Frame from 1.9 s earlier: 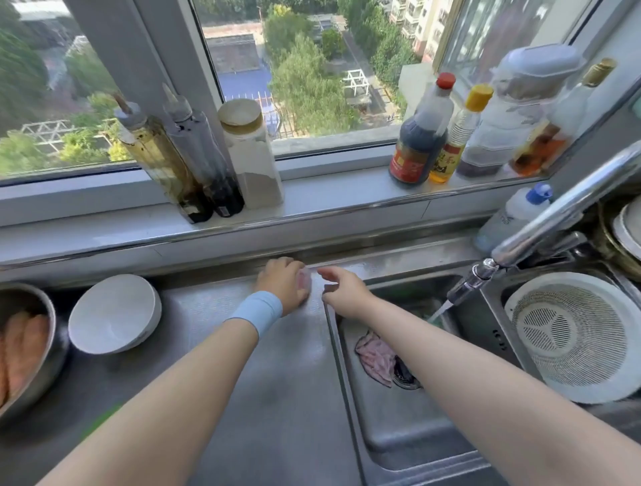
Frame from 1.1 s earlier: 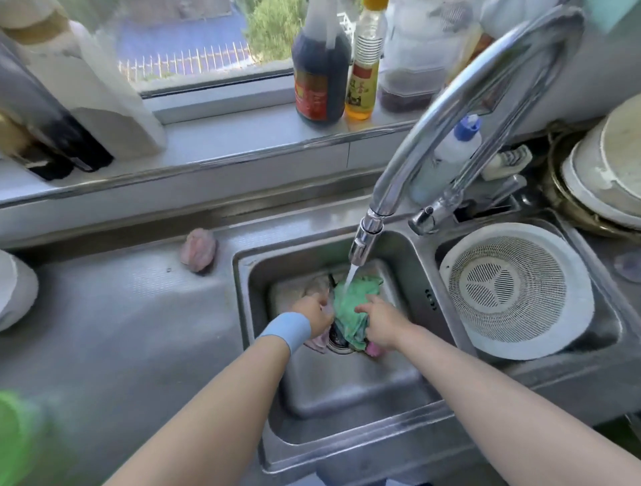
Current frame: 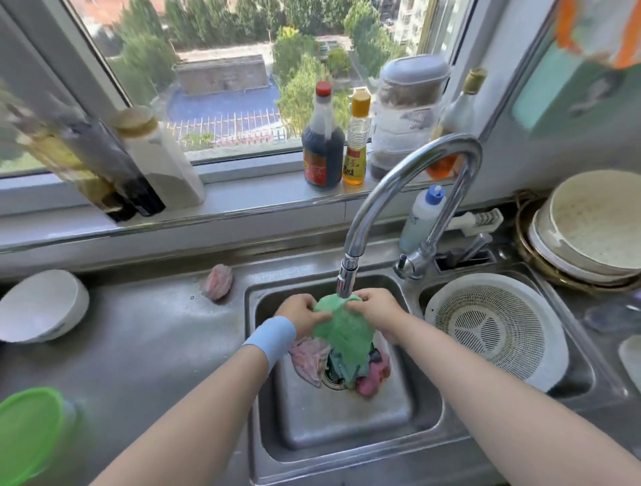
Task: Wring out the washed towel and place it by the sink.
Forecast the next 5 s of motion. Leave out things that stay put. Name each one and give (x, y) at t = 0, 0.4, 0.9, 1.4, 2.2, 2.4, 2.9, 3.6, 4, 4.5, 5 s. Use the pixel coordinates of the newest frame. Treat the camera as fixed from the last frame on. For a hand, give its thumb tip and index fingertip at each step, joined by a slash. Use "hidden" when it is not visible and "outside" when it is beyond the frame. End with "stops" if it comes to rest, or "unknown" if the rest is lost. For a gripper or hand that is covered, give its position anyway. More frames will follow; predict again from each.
bright green towel: (345, 331) (340, 328) (343, 327) (349, 336) (349, 315) (346, 317) (341, 316) (345, 316) (349, 316) (343, 318) (360, 319)
left hand: (328, 314)/(313, 316) (334, 302)/(333, 304) (326, 324)/(333, 300) (334, 305)/(326, 313) (335, 306)/(334, 297) (341, 302)/(341, 303) (331, 303)/(333, 303) (338, 310)/(342, 308) (335, 295)/(338, 298) (337, 309)/(347, 299) (335, 301)/(341, 293)
right hand: (347, 309)/(342, 309) (345, 315)/(333, 302) (340, 299)/(335, 305) (339, 300)/(333, 305) (342, 308)/(360, 302) (339, 307)/(348, 311) (336, 310)/(350, 310) (335, 304)/(335, 302) (356, 325)/(355, 320) (325, 289)/(328, 304) (352, 317)/(355, 303)

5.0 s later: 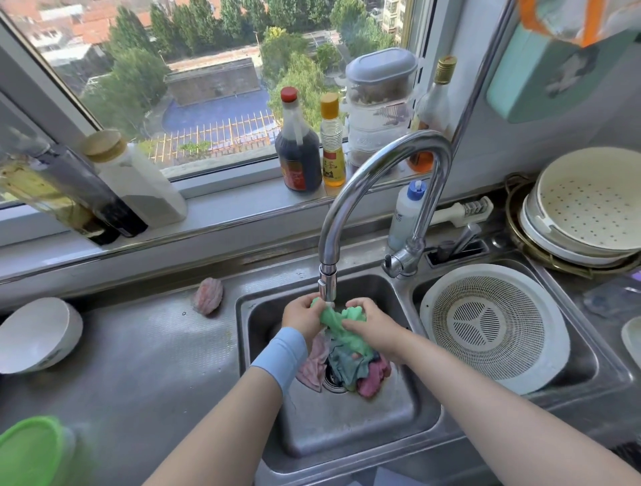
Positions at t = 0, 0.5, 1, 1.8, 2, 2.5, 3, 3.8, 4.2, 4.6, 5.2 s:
bright green towel: (344, 328) (327, 322) (338, 316) (333, 322) (340, 319) (334, 323) (329, 320) (321, 326) (347, 319) (333, 320) (327, 320)
left hand: (324, 307)/(329, 299) (325, 322)/(327, 320) (326, 317)/(329, 310) (319, 306)/(325, 309) (332, 310)/(337, 313) (321, 319)/(324, 309) (324, 315)/(330, 310) (316, 312)/(334, 309) (345, 300)/(347, 305) (321, 297)/(323, 315) (319, 303)/(321, 320)
right hand: (342, 323)/(345, 308) (332, 300)/(328, 304) (346, 312)/(349, 318) (337, 298)/(336, 314) (346, 289)/(331, 314) (333, 306)/(334, 306) (322, 315)/(331, 291) (318, 302)/(318, 312) (349, 309)/(337, 310) (349, 306)/(337, 302) (338, 295)/(337, 320)

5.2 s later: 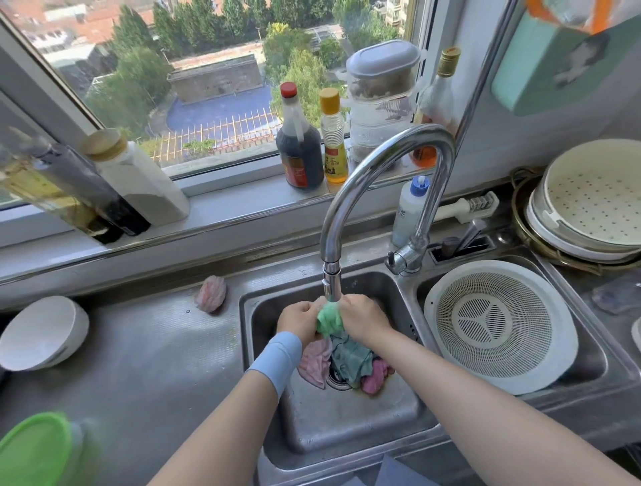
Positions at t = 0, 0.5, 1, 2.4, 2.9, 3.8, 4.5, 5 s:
bright green towel: (330, 318) (337, 308) (331, 320) (318, 328) (314, 325) (283, 317) (267, 324) (289, 327)
left hand: (321, 300)/(323, 318) (312, 298)/(319, 296) (312, 295)/(324, 298) (288, 286)/(300, 289) (300, 304)/(303, 311) (240, 329)/(263, 294) (270, 330)/(298, 333) (294, 371)/(307, 361)
right hand: (340, 292)/(340, 317) (361, 306)/(361, 309) (348, 315)/(345, 312) (341, 324)/(344, 320) (326, 309)/(320, 305) (301, 329)/(282, 310) (294, 355)/(270, 355) (309, 331)/(248, 292)

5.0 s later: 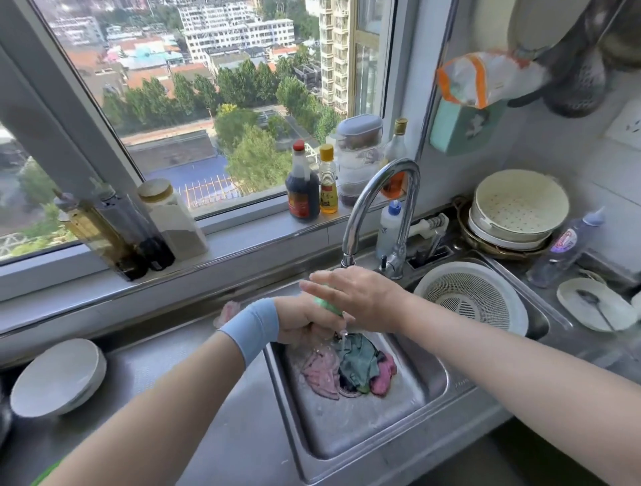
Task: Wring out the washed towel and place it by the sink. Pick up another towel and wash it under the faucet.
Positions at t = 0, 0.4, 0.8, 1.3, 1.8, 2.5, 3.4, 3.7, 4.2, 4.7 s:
bright green towel: (329, 306) (324, 312) (319, 310) (312, 308) (263, 303) hidden (212, 309) stops
grey-teal towel: (358, 361) (358, 361) (358, 361) (358, 361) (358, 361) (358, 361) (356, 359) (355, 349) (352, 328) (354, 322)
left hand: (345, 327)/(351, 322) (344, 321)/(340, 313) (330, 315)/(328, 295) (317, 323)/(321, 284) (249, 309)/(251, 305) (230, 306)/(233, 291) (350, 367)/(345, 363) (361, 361)/(349, 346) (335, 314)/(338, 322) (343, 311)/(343, 302)
right hand: (344, 308)/(304, 274) (342, 292)/(338, 287) (338, 300)/(330, 293) (320, 324)/(325, 314) (258, 309)/(267, 302) (271, 318)/(267, 312) (375, 381)/(358, 357) (353, 348)/(357, 353) (348, 316)/(356, 309) (348, 313)/(344, 307)

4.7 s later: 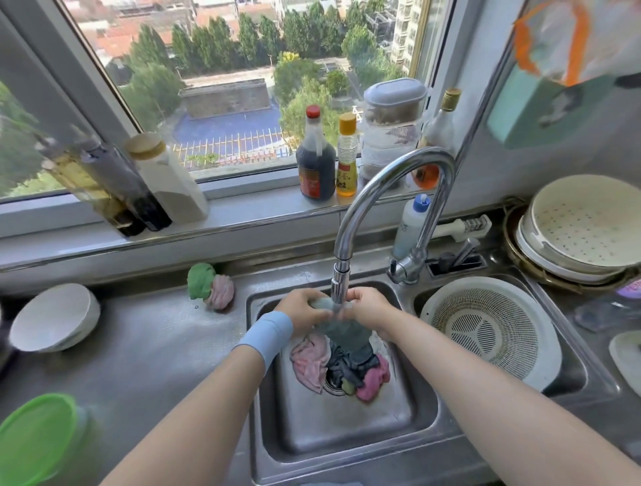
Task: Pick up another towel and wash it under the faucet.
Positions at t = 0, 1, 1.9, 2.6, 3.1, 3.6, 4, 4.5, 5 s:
grey-teal towel: (344, 328) (342, 312) (331, 310) (334, 326) (336, 335) (337, 332) (344, 342) (332, 332) (343, 329)
left hand: (330, 316)/(332, 305) (329, 300)/(335, 303) (332, 316)/(330, 308) (331, 333)/(314, 300) (334, 335)/(329, 322) (323, 325)/(323, 311) (332, 325)/(340, 307) (328, 318)/(341, 317) (343, 319)/(344, 315)
right hand: (336, 319)/(333, 310) (357, 310)/(354, 316) (336, 322)/(332, 313) (334, 322)/(339, 304) (353, 321)/(338, 317) (326, 301)/(328, 311) (326, 297)/(329, 307) (339, 317)/(334, 307) (343, 294)/(348, 311)

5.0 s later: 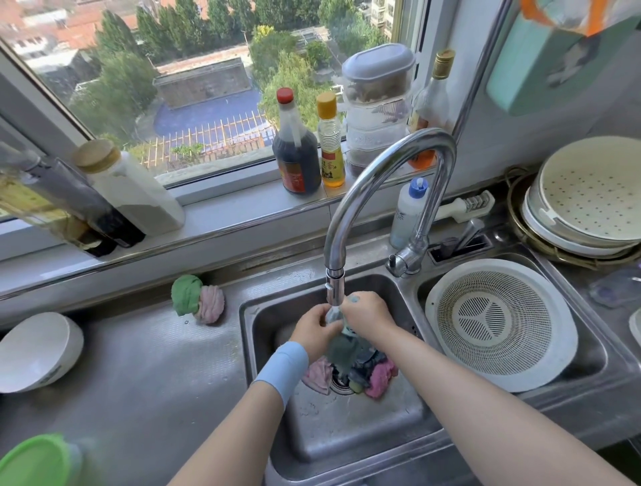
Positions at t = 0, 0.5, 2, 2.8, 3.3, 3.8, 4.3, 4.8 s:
grey-teal towel: (344, 335) (340, 323) (327, 321) (345, 334) (339, 344) (330, 341) (331, 351) (318, 345)
left hand: (342, 325)/(343, 319) (345, 325)/(337, 323) (319, 310)/(317, 323) (339, 307)/(339, 326) (335, 318)/(335, 300) (320, 315)/(315, 318) (320, 325)/(317, 306) (331, 314)/(327, 331)
right hand: (340, 298)/(347, 317) (343, 317)/(339, 310) (320, 319)/(320, 303) (337, 336)/(335, 308) (330, 303)/(337, 317) (337, 310)/(333, 316) (342, 307)/(333, 313) (334, 312)/(334, 311)

